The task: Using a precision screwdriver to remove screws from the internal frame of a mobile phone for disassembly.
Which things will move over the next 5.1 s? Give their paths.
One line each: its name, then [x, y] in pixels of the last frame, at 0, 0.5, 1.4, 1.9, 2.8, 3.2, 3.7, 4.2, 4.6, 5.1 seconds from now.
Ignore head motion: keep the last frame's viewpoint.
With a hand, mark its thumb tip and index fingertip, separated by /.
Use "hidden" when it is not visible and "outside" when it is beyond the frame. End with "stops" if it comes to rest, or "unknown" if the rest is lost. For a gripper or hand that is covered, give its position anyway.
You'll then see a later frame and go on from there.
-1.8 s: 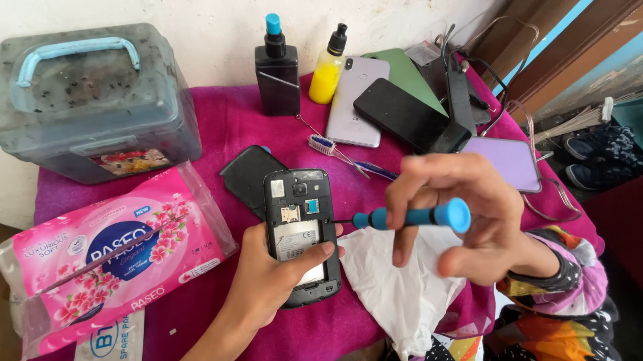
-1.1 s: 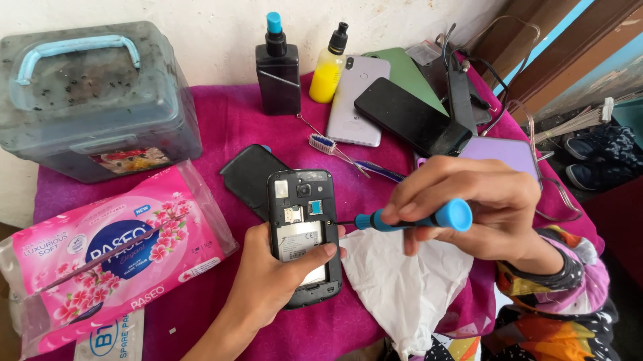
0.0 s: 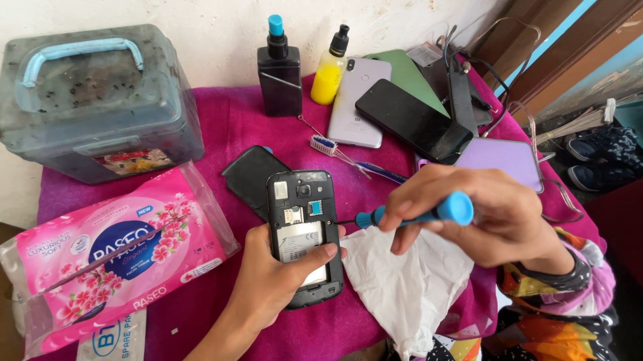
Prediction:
blue precision screwdriver: [407, 215] [404, 221] [408, 225] [408, 224] [411, 217] [408, 232] [408, 229] [409, 233] [413, 235] [408, 211]
right hand: [429, 221]/[404, 213] [404, 236]/[407, 216] [391, 249]/[415, 218] [394, 248]/[429, 217] [428, 241]/[405, 210] [431, 234]/[402, 231] [398, 248]/[408, 225] [390, 258]/[422, 225] [392, 261]/[451, 229] [416, 219]/[398, 202]

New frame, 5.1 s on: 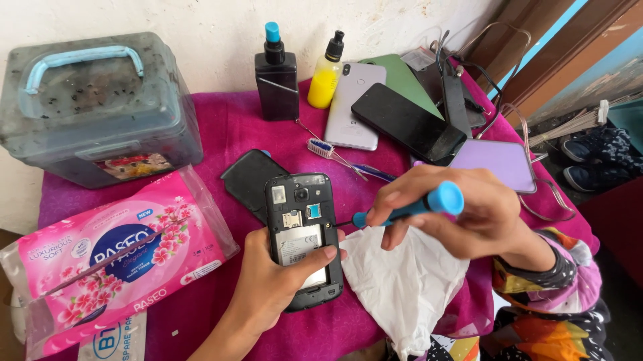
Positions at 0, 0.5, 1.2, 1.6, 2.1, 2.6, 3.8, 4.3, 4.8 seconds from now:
black phone with exposed internal frame: [304, 242] [302, 242] [223, 195] [242, 200] [239, 204] [241, 206] [244, 208] [249, 207] [257, 203]
blue precision screwdriver: [402, 211] [402, 221] [378, 142] [351, 148] [349, 154] [342, 157] [343, 161] [347, 145] [347, 143]
left hand: [337, 246]/[337, 230] [335, 246]/[336, 231] [253, 192]/[252, 166] [269, 200]/[268, 173] [286, 201]/[266, 182] [291, 204]/[269, 185] [294, 203]/[271, 188] [289, 205]/[274, 187] [295, 204]/[280, 185]
right hand: [410, 218]/[393, 202] [391, 239]/[402, 216] [361, 163]/[393, 138] [336, 165]/[355, 136] [323, 164]/[335, 142] [313, 170]/[325, 151] [309, 176]/[326, 158] [329, 155]/[335, 135] [329, 158]/[335, 137]

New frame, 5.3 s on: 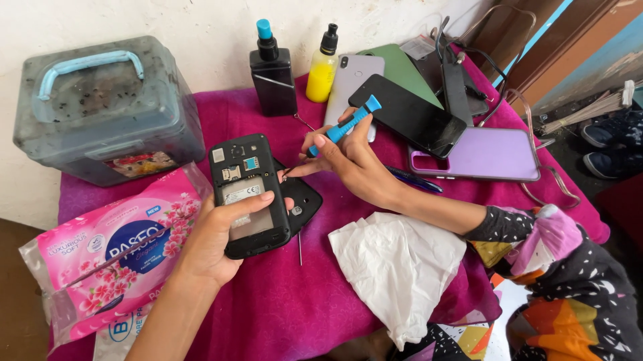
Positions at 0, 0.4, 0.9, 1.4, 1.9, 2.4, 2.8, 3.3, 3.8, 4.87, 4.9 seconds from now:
black phone with exposed internal frame: [248, 196] [256, 198] [254, 199] [248, 197] [248, 196] [246, 195] [234, 194] [236, 196] [237, 196] [256, 204] [261, 208]
blue precision screwdriver: [338, 131] [346, 132] [343, 127] [341, 136] [343, 125] [342, 120] [328, 164] [317, 197] [311, 197] [331, 157] [338, 151]
left hand: [289, 191]/[272, 174] [290, 194]/[277, 178] [289, 194]/[274, 177] [282, 191]/[267, 175] [280, 194]/[272, 170] [279, 192]/[272, 170] [271, 189]/[260, 170] [283, 191]/[264, 175] [286, 192]/[264, 174] [310, 211]/[291, 188] [313, 216]/[295, 191]
right hand: [317, 137]/[328, 119] [300, 176]/[341, 120] [290, 172]/[336, 113] [285, 176]/[332, 125] [290, 169]/[337, 112] [297, 150]/[335, 110] [307, 190]/[309, 171] [302, 204]/[304, 198] [297, 203]/[306, 193] [313, 170]/[307, 160] [314, 162]/[310, 153]

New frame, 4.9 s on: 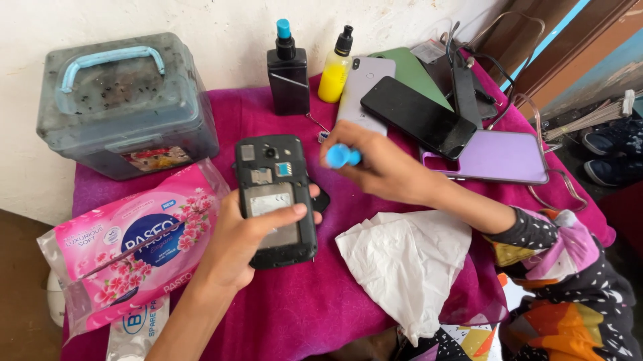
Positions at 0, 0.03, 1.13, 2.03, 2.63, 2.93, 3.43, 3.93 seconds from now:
black phone with exposed internal frame: [275, 201] [280, 204] [327, 247] [331, 248] [329, 249] [329, 247] [332, 244] [333, 249]
blue precision screwdriver: [347, 156] [354, 150] [328, 216] [322, 215] [340, 216] [378, 148] [412, 201] [416, 203]
left hand: [329, 207]/[308, 186] [332, 213]/[312, 189] [346, 260]/[319, 255] [340, 256]/[312, 250] [338, 255]/[334, 252] [340, 232]/[354, 233] [336, 217]/[353, 212] [340, 221]/[360, 218]
right hand: [329, 169]/[323, 159] [330, 161]/[326, 152] [328, 214]/[312, 217] [320, 217]/[310, 218] [317, 223]/[313, 219] [373, 164]/[345, 163] [396, 219]/[379, 205] [381, 222]/[390, 203]

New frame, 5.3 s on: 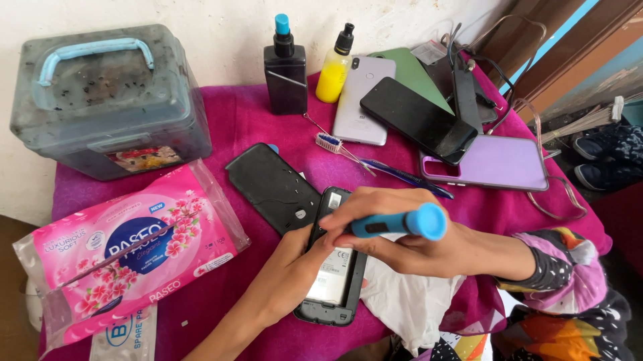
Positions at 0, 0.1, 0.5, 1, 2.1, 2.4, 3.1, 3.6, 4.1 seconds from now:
blue precision screwdriver: [387, 224] [379, 213] [390, 211] [392, 216] stops
left hand: [341, 228]/[362, 236] [340, 222]/[350, 245] [340, 226]/[353, 243] [342, 229]/[360, 232] [341, 229]/[358, 238] [342, 230]/[355, 240] [343, 231]/[357, 238] [343, 231]/[354, 243] [340, 232]/[346, 249]
right hand: [343, 249]/[324, 224] [357, 250]/[325, 214] [372, 237]/[354, 217] [377, 244]/[365, 217] [403, 236]/[432, 197] [420, 215]/[410, 195] [424, 215]/[391, 203] [415, 218]/[383, 209] [421, 216]/[382, 205]

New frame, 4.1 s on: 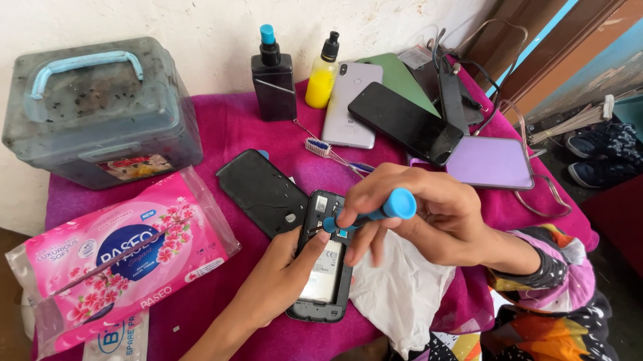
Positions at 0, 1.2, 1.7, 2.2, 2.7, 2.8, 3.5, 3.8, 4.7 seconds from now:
blue precision screwdriver: [365, 215] [368, 224] [374, 222] [360, 204] [364, 212] [364, 213] [370, 223] [367, 240] [373, 238]
left hand: [328, 233]/[335, 249] [328, 229]/[343, 242] [330, 231]/[343, 248] [323, 226]/[326, 251] [326, 230]/[345, 225] [326, 230]/[343, 240] [329, 232]/[336, 245] [329, 234]/[344, 239] [331, 225]/[337, 264]
right hand: [396, 213]/[360, 204] [378, 240]/[373, 217] [364, 242]/[371, 198] [368, 211]/[360, 196] [354, 231]/[373, 206] [349, 224]/[372, 206] [381, 231]/[360, 221] [362, 257]/[365, 244] [365, 251]/[352, 242]

